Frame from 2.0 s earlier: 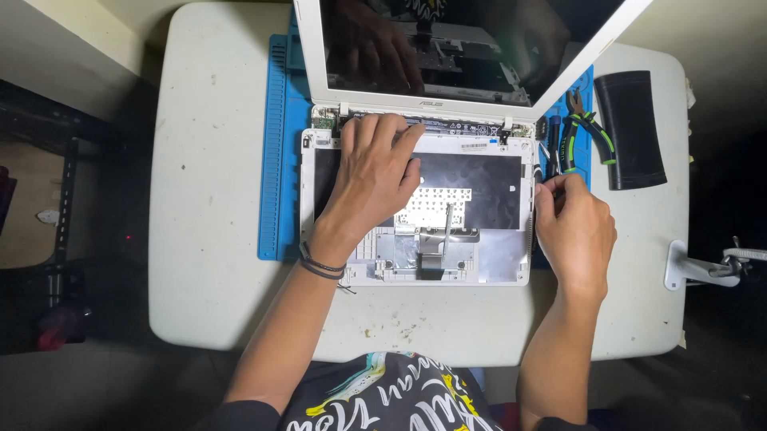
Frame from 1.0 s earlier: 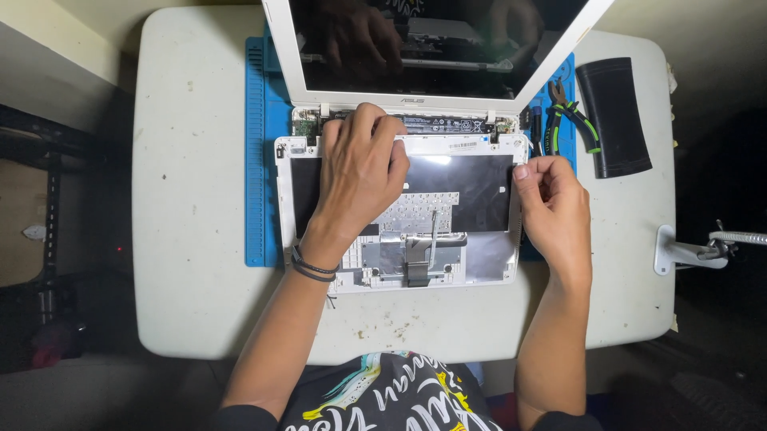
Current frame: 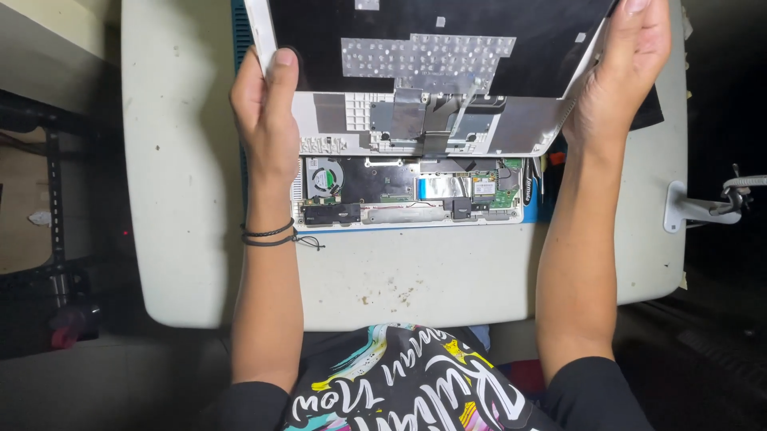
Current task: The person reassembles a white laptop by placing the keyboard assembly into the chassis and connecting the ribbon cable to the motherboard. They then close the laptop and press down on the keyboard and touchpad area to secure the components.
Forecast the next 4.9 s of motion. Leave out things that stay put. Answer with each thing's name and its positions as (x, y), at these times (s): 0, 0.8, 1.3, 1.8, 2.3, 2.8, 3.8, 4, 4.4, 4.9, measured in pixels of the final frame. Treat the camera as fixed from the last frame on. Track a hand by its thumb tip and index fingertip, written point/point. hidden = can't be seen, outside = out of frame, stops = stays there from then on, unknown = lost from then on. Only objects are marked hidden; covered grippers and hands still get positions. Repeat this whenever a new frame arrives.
white laptop keyboard assembly: (431, 57) (417, 56) (416, 63) (422, 68) (420, 66) (417, 67) (433, 88) (431, 87) (422, 88) (438, 96)
left hand: (283, 56)/(281, 86) (269, 59)/(267, 96) (264, 67)/(264, 99) (267, 71)/(269, 101) (273, 71)/(272, 99) (293, 72)/(281, 57) (288, 71)/(288, 59) (277, 73)/(276, 53) (242, 55)/(255, 82) (250, 46)/(276, 55)
right hand: outside (559, 53)/(554, 35) (568, 56)/(572, 70) (581, 52)/(575, 54) (575, 49)/(567, 44) (572, 45)/(566, 42) (602, 68)/(585, 34) (603, 69)/(584, 28) (718, 91)/(574, 4) (705, 124)/(562, 14)

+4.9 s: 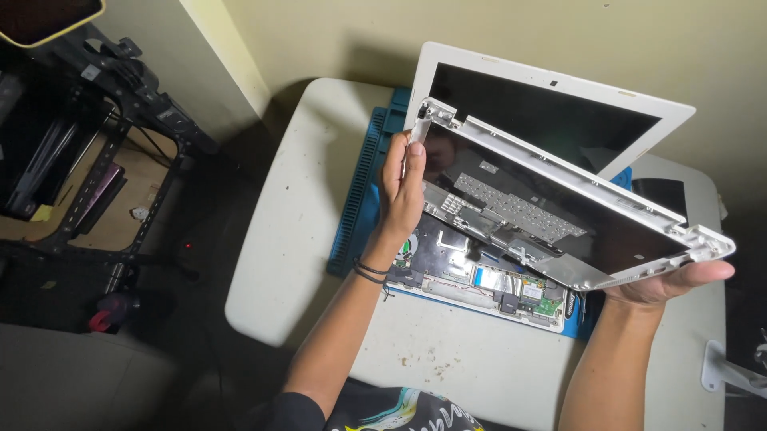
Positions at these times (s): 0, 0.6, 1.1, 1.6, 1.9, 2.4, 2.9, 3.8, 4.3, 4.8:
white laptop keyboard assembly: (533, 206) (528, 209) (519, 203) (535, 240) (532, 278) (515, 273) (515, 248) (492, 272) (487, 284) (495, 287)
left hand: (416, 146)/(424, 154) (414, 148)/(421, 164) (407, 149)/(413, 164) (450, 125)/(472, 119) (481, 136)/(501, 128) (515, 168)/(543, 161) (407, 228)/(470, 204) (431, 263)/(432, 261) (437, 303)/(430, 287) (447, 279)/(440, 276)
right hand: (726, 270)/(627, 178) (719, 273)/(616, 187) (709, 259)/(638, 204) (600, 274)/(592, 254) (583, 276)/(563, 314) (570, 252)/(524, 262) (547, 221)/(530, 215) (563, 284)/(550, 289) (582, 303)/(542, 307) (574, 387)/(568, 298)

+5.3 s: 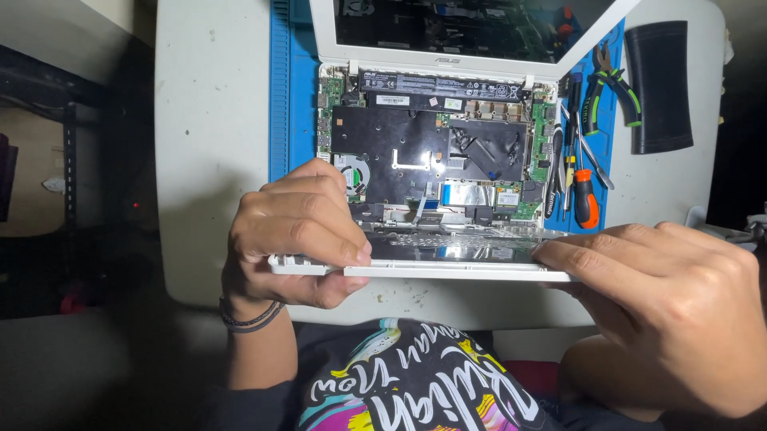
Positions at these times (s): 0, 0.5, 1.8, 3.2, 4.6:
white laptop keyboard assembly: (441, 249) (445, 261) (442, 248) (460, 261) (457, 275)
left hand: (370, 276)/(357, 267) (343, 298)/(375, 290) (343, 290)/(367, 286) (442, 323)/(401, 260) (437, 341)/(408, 244)
right hand: (589, 325)/(545, 261) (588, 299)/(537, 269) (715, 323)/(546, 264) (449, 211)/(430, 204) (453, 207)/(440, 206)

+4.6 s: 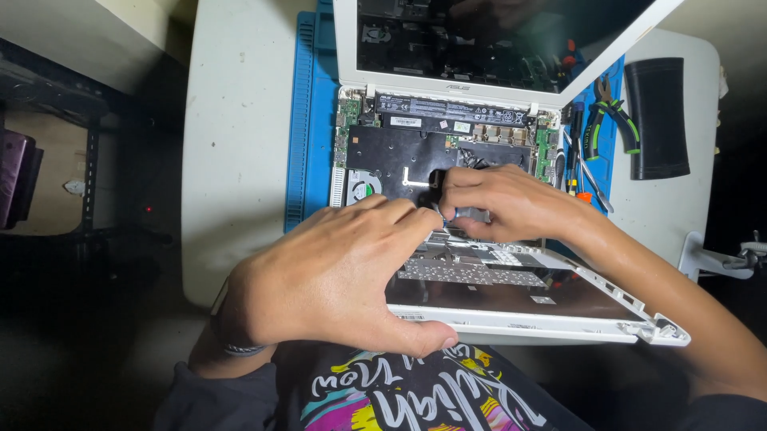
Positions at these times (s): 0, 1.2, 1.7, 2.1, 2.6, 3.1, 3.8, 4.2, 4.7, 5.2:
left hand: (448, 341)/(422, 251) (447, 353)/(408, 274) (448, 353)/(408, 273) (446, 352)/(405, 276) (447, 352)/(409, 272) (442, 360)/(405, 275) (444, 362)/(393, 294) stops
right hand: (462, 220)/(450, 219) (456, 223)/(457, 232) (441, 229)/(436, 228) (442, 227)/(447, 229) (443, 227)/(442, 229) (449, 223)/(449, 225) (442, 221)/(446, 224) (441, 229)/(426, 225) (445, 232)/(441, 230) (444, 222)/(447, 226)

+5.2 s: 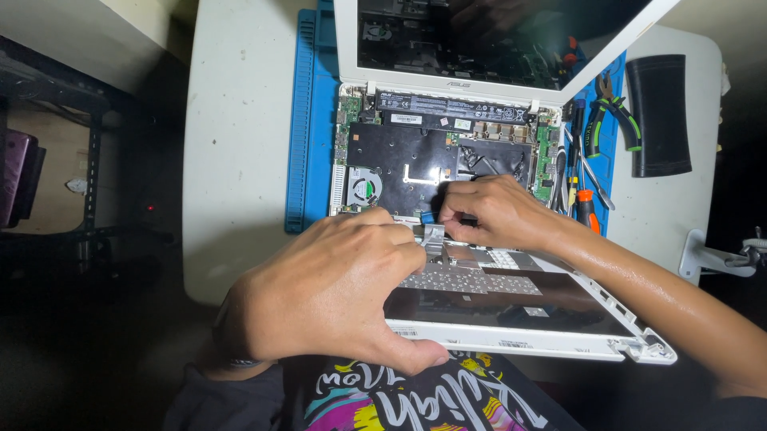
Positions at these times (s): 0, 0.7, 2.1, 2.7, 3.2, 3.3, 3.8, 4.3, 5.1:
left hand: (440, 361)/(390, 295) (438, 360)/(390, 294) (441, 358)/(387, 296) (444, 361)/(393, 282) (442, 362)/(397, 276) (441, 358)/(392, 278) stops
right hand: (444, 220)/(447, 223) (445, 220)/(446, 223) (454, 217)/(450, 209) (444, 231)/(446, 227) (444, 225)/(449, 225) (444, 225)/(451, 224) (446, 228)/(442, 221) (441, 237)/(436, 226) (443, 230)/(452, 228)

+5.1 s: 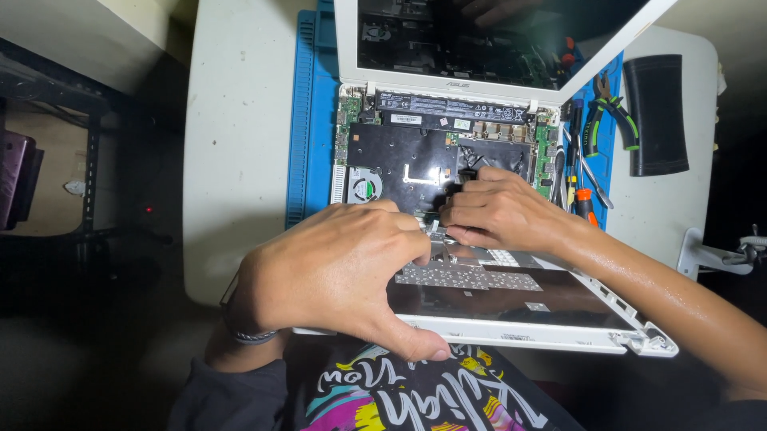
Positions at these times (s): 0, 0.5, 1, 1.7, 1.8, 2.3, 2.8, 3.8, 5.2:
left hand: (442, 358)/(394, 280) (442, 364)/(385, 292) (441, 365)/(388, 293) (440, 366)/(386, 292) (438, 365)/(384, 294) (437, 367)/(384, 294) (437, 366)/(382, 293) (436, 367)/(382, 293) (435, 365)/(389, 291)
right hand: (444, 229)/(453, 227) (443, 232)/(444, 231) (442, 226)/(446, 224) (449, 222)/(453, 227) (446, 223)/(451, 226) (455, 222)/(457, 230) (451, 224)/(454, 231) (446, 220)/(461, 225) (438, 220)/(443, 212)

